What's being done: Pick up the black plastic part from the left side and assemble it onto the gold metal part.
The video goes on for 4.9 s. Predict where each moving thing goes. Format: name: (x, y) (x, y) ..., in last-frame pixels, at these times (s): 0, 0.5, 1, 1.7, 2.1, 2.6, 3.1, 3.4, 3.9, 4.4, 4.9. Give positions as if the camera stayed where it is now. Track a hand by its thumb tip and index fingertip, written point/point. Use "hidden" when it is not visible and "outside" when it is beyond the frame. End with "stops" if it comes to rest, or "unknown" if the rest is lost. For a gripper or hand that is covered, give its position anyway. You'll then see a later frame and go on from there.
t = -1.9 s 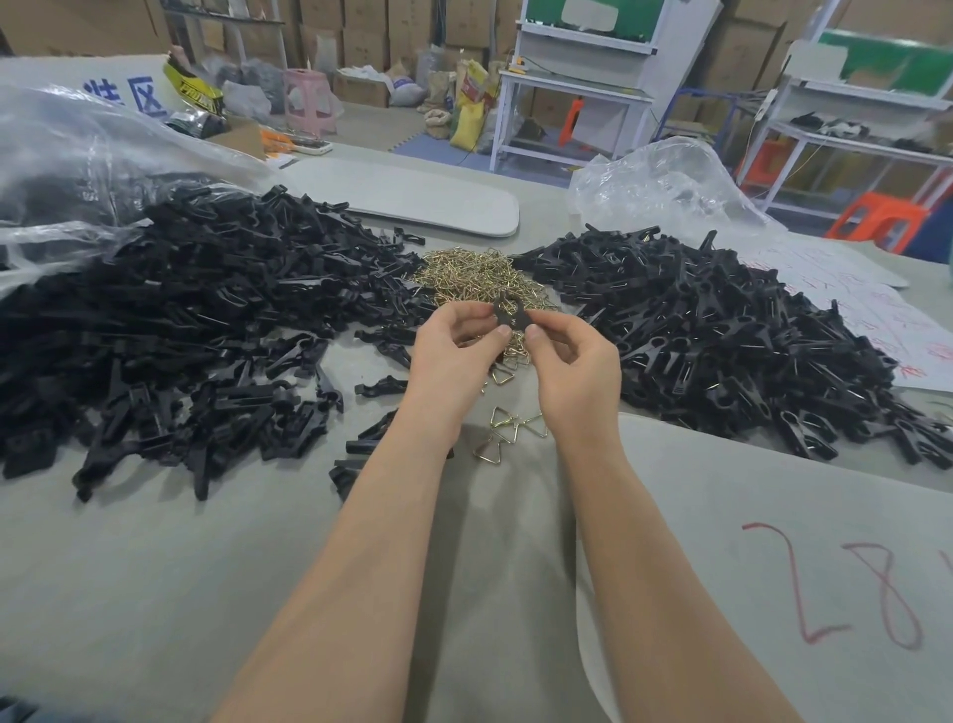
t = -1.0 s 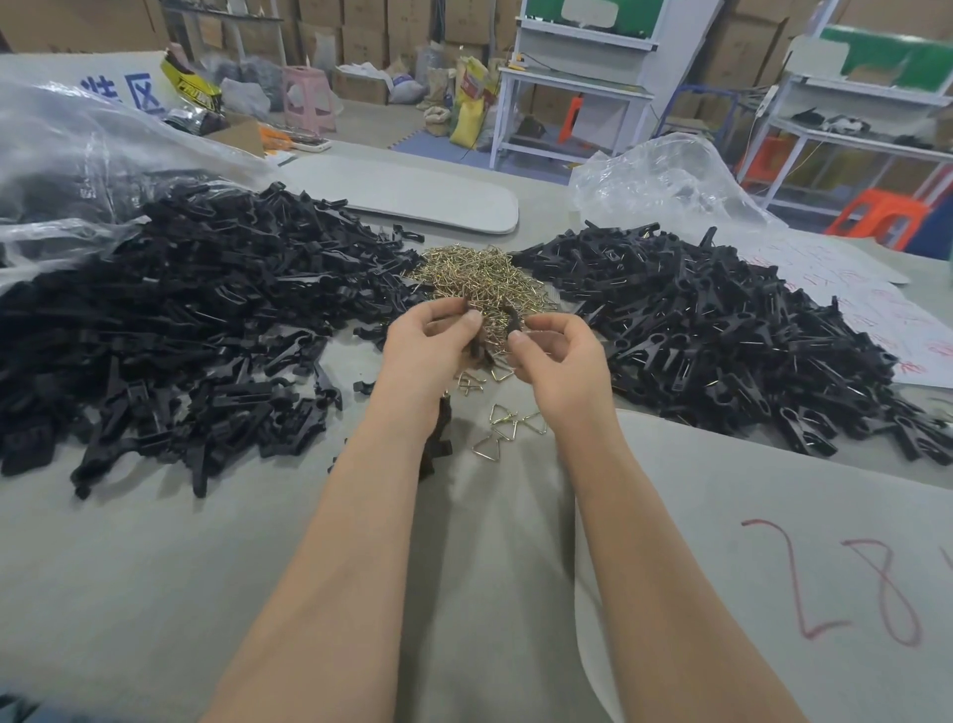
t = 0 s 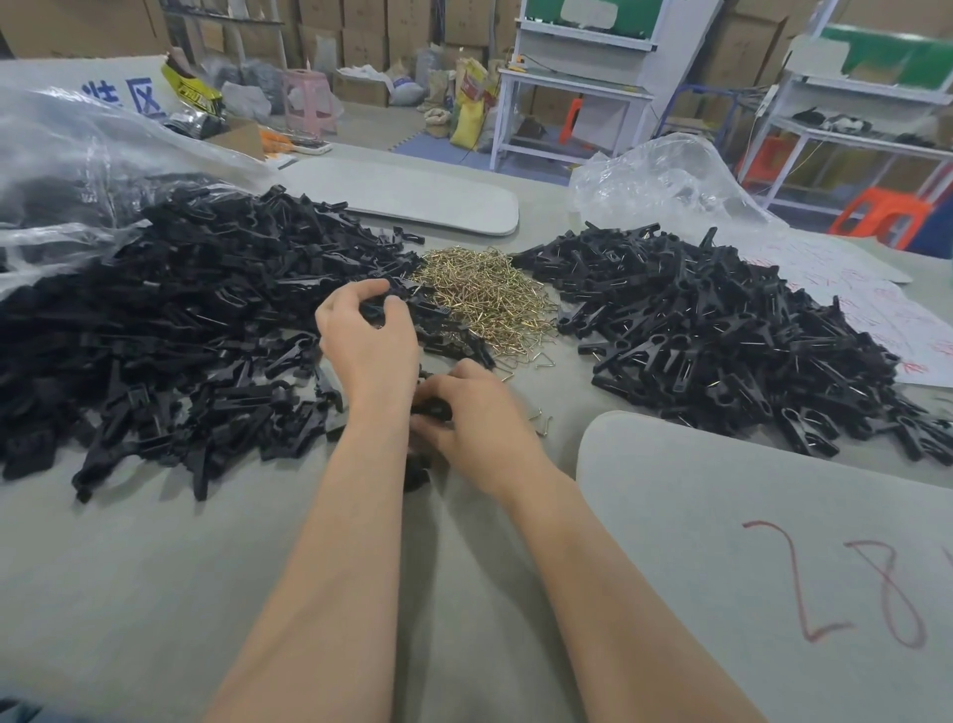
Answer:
black plastic clip half: (374, 310) (374, 317) (455, 343) (457, 327) (479, 330) (488, 334) (462, 347) (481, 353) (494, 351) (497, 328) (497, 335)
black plastic clip half: (433, 408) (427, 410) (485, 354) (498, 333) (511, 318) (517, 325) (518, 365) (545, 346) (539, 324) (512, 325) (519, 325)
left hand: (388, 294)/(394, 278) (390, 302)/(399, 295) (462, 320)/(477, 318) (485, 347)/(480, 307) (504, 337)/(503, 337) (507, 345)/(512, 337) (481, 327)/(489, 323) (511, 352)/(508, 351) (500, 353)/(509, 344) (499, 338)/(495, 332) (503, 335)/(496, 334)
right hand: (408, 416)/(407, 394) (406, 423)/(418, 387) (476, 368)/(486, 344) (483, 351)/(496, 323) (505, 340)/(511, 316) (515, 338)/(512, 331) (502, 367)/(499, 353) (525, 340)/(517, 330) (546, 322)/(528, 297) (518, 340)/(513, 319) (526, 333)/(522, 319)

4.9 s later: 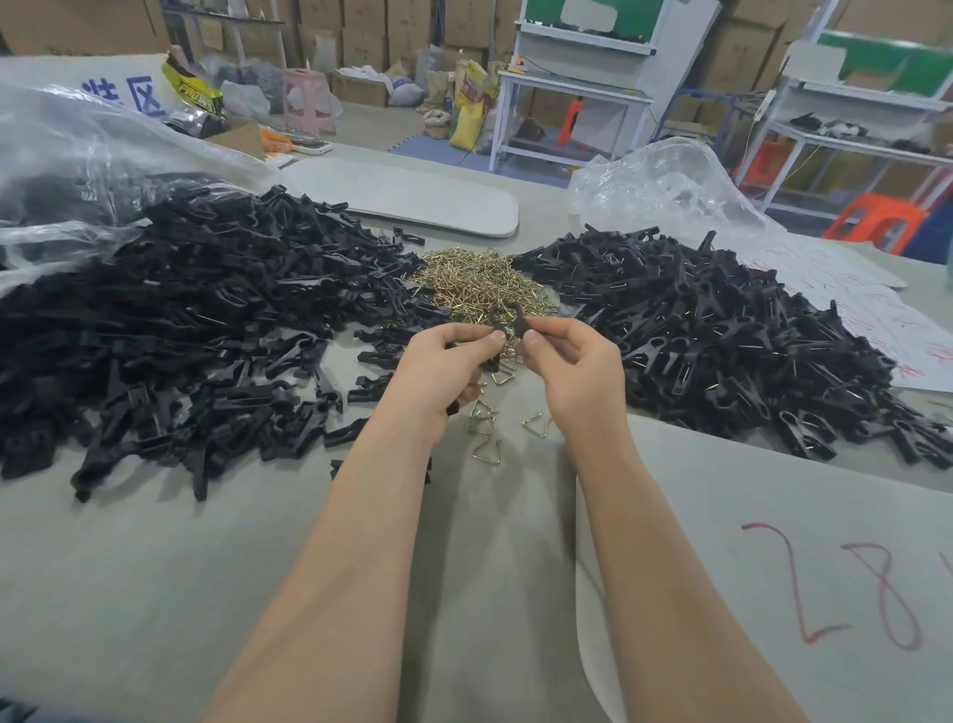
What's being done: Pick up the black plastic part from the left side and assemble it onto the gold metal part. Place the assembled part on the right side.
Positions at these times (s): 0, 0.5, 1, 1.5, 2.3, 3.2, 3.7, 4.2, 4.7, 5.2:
black plastic clip half: (497, 337) (496, 330) (445, 284) (451, 310) (512, 332) (507, 341) (514, 331) (464, 291) (484, 300) (533, 341)
black plastic clip half: (520, 326) (512, 329) (428, 346) (467, 331) (530, 326) (525, 326) (521, 335) hidden hidden hidden
gold metal spring: hidden hidden hidden hidden hidden (501, 378) (499, 377) (498, 375) (515, 357) (569, 326)
left hand: (503, 337)/(496, 335) (502, 341)/(490, 338) (434, 268)/(445, 276) (437, 282)/(477, 281) (515, 325)/(528, 331) (510, 333)/(529, 336) (509, 329)/(524, 320) (449, 295)/(453, 299) (468, 315)/(468, 313) (526, 358)/(517, 339)
right hand: (527, 335)/(523, 321) (521, 337)/(516, 327) (448, 363)/(437, 335) (465, 341)/(472, 327) (525, 328)/(527, 320) (533, 332)/(530, 322) (534, 334)/(524, 326) (481, 378)/(495, 367) (517, 354)/(514, 366) (584, 321)/(581, 323)

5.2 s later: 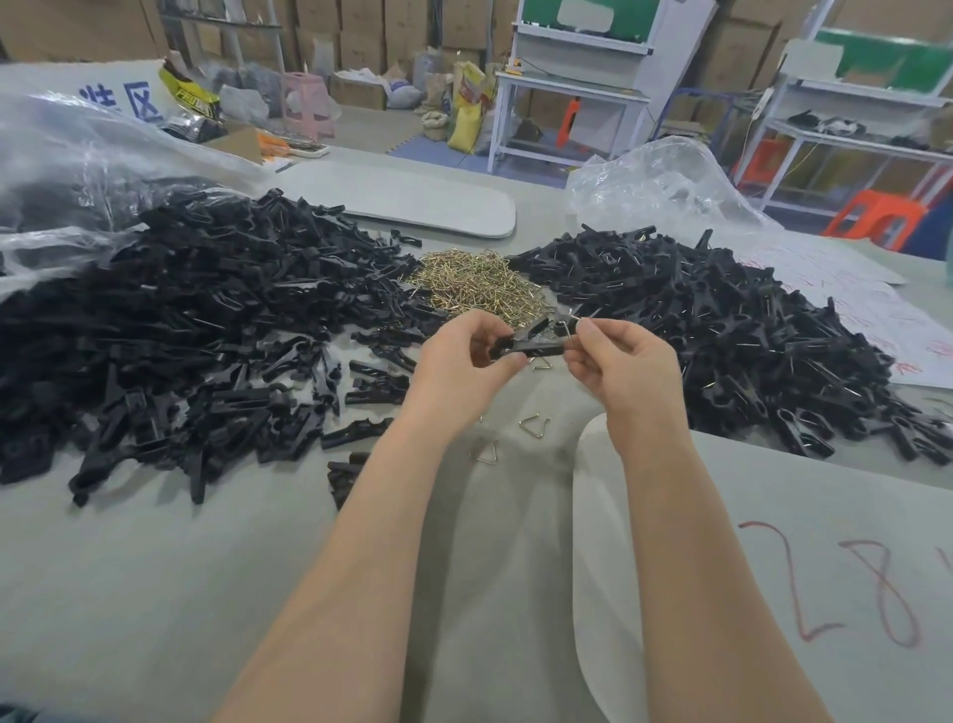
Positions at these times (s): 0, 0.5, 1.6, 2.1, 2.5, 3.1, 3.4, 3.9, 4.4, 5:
black plastic clip half: (529, 341) (531, 360) (530, 379) hidden hidden hidden hidden hidden hidden hidden
gold metal spring: (564, 326) (549, 359) (536, 372) hidden hidden hidden hidden hidden hidden hidden
black plastic clip half: hidden hidden hidden (401, 387) (401, 387) (412, 398) (466, 354) (434, 306) (345, 298) (495, 344)
black plastic clip half: hidden hidden hidden hidden hidden hidden hidden hidden (404, 424) (516, 344)
left hand: (521, 358)/(513, 340) (523, 370)/(529, 350) (540, 389)/(536, 371) (344, 292)/(352, 284) (330, 301)/(337, 288) (330, 306)/(333, 290) (445, 310)/(447, 301) (438, 287)/(438, 280) (351, 269)/(349, 264) (492, 339)/(502, 325)
right hand: (579, 321)/(576, 323) (549, 353)/(555, 355) (524, 333)/(516, 358) (457, 373)/(465, 321) (399, 410)/(390, 384) (417, 399)/(416, 378) (499, 343)/(494, 330) (473, 335)/(492, 332) (388, 410)/(371, 404) (514, 342)/(519, 321)

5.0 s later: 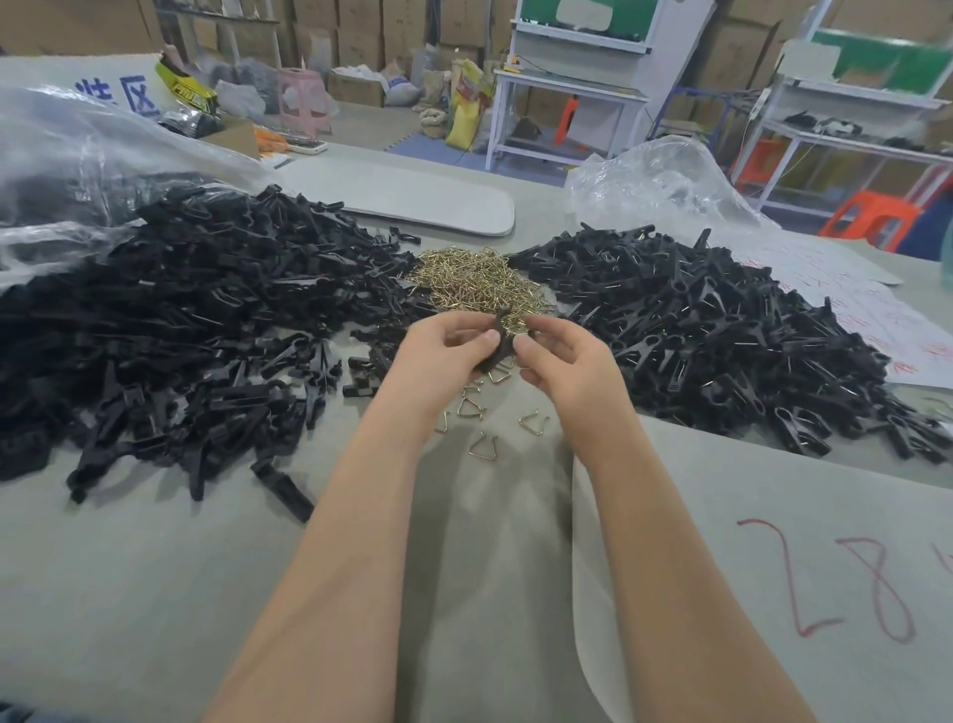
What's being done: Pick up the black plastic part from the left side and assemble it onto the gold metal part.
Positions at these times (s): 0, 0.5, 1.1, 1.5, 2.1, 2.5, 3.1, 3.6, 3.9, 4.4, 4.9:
black plastic clip half: (496, 341) (506, 334) (505, 338) (504, 325) (446, 290) (453, 287) (450, 292) (526, 344) (527, 349) (528, 353) (539, 351)
gold metal spring: (471, 407) (471, 407) (471, 407) (471, 407) (461, 411) (466, 408) (472, 414) (558, 331) (547, 344) (545, 352) (554, 351)
left hand: (493, 337)/(502, 323) (503, 342)/(506, 328) (503, 336)/(500, 329) (500, 313)/(502, 314) (448, 302)/(447, 306) (456, 299)/(461, 300) (456, 296)/(470, 304) (520, 363)/(516, 348) (523, 362)/(520, 345) (524, 370)/(521, 357) (533, 369)/(536, 348)
right hand: (515, 340)/(519, 319) (526, 333)/(526, 321) (525, 337)/(519, 328) (528, 321)/(529, 325) (463, 410)/(459, 392) (464, 409)/(470, 396) (470, 411)/(476, 396) (568, 321)/(562, 318) (554, 328)/(551, 335) (548, 341)/(549, 353) (555, 342)/(557, 354)

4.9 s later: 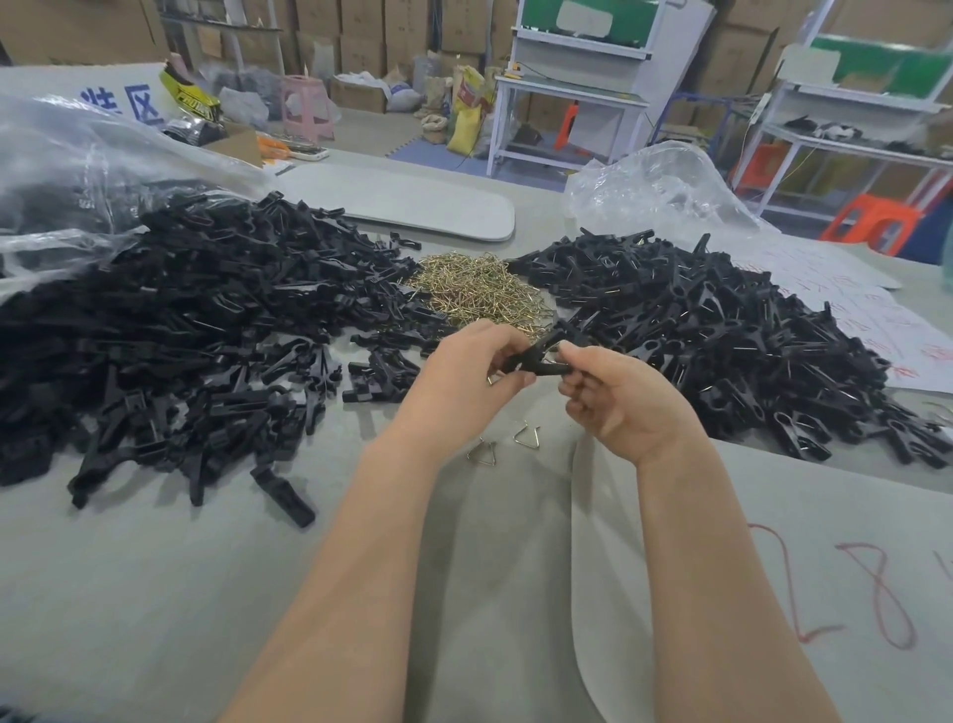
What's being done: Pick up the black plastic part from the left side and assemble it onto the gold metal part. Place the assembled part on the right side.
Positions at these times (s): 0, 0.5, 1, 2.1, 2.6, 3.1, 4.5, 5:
black plastic clip half: (538, 356) (537, 361) (550, 362) (530, 355) (486, 332) (461, 323) (481, 337) (481, 342)
gold metal spring: (527, 438) (527, 438) (527, 438) (527, 438) (527, 438) (513, 428) (506, 413) (528, 394)
left hand: (532, 374)/(534, 353) (534, 375)/(536, 352) (543, 379)/(547, 356) (533, 372)/(537, 348) (494, 349)/(484, 340) (471, 334)/(457, 326) (487, 352)/(478, 339) (484, 358)/(480, 342)
right hand: (554, 348)/(555, 359) (554, 352)/(564, 371) (552, 344)/(496, 373) (536, 338)/(505, 355) (527, 363)/(525, 356) (512, 417)/(519, 411) (502, 404)/(512, 390) (545, 385)/(529, 383)

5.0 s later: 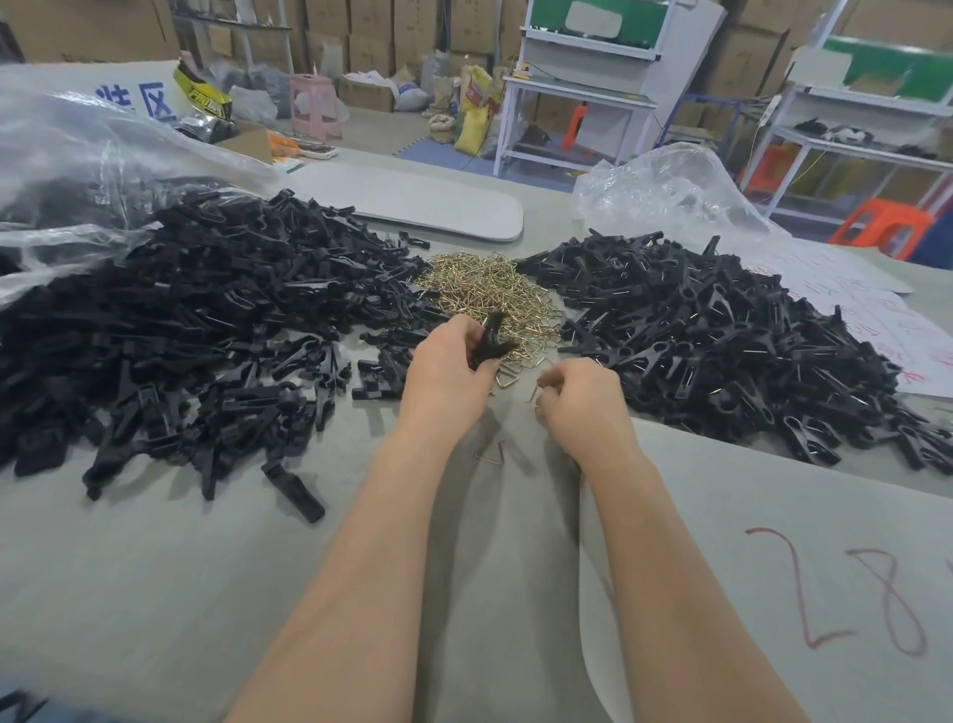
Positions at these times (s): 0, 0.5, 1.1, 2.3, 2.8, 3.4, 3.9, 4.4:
black plastic clip half: (490, 341) (524, 371) (531, 378) (613, 322) hidden hidden hidden hidden
gold metal spring: (536, 394) (546, 368) (548, 375) hidden hidden hidden hidden hidden
black plastic clip half: hidden hidden hidden hidden hidden hidden (492, 336) (464, 313)
black plastic clip half: hidden hidden hidden hidden hidden hidden (526, 328) (517, 347)
left hand: (493, 357)/(489, 341) (519, 387)/(523, 371) (526, 393)/(531, 378) (543, 364)/(522, 312) (358, 216)/(344, 192) (329, 234)/(320, 213) (499, 350)/(503, 322) (452, 330)/(462, 311)
right hand: (553, 386)/(537, 383) (548, 355)/(549, 359) (549, 368)/(550, 374) (615, 304)/(621, 296) unknown

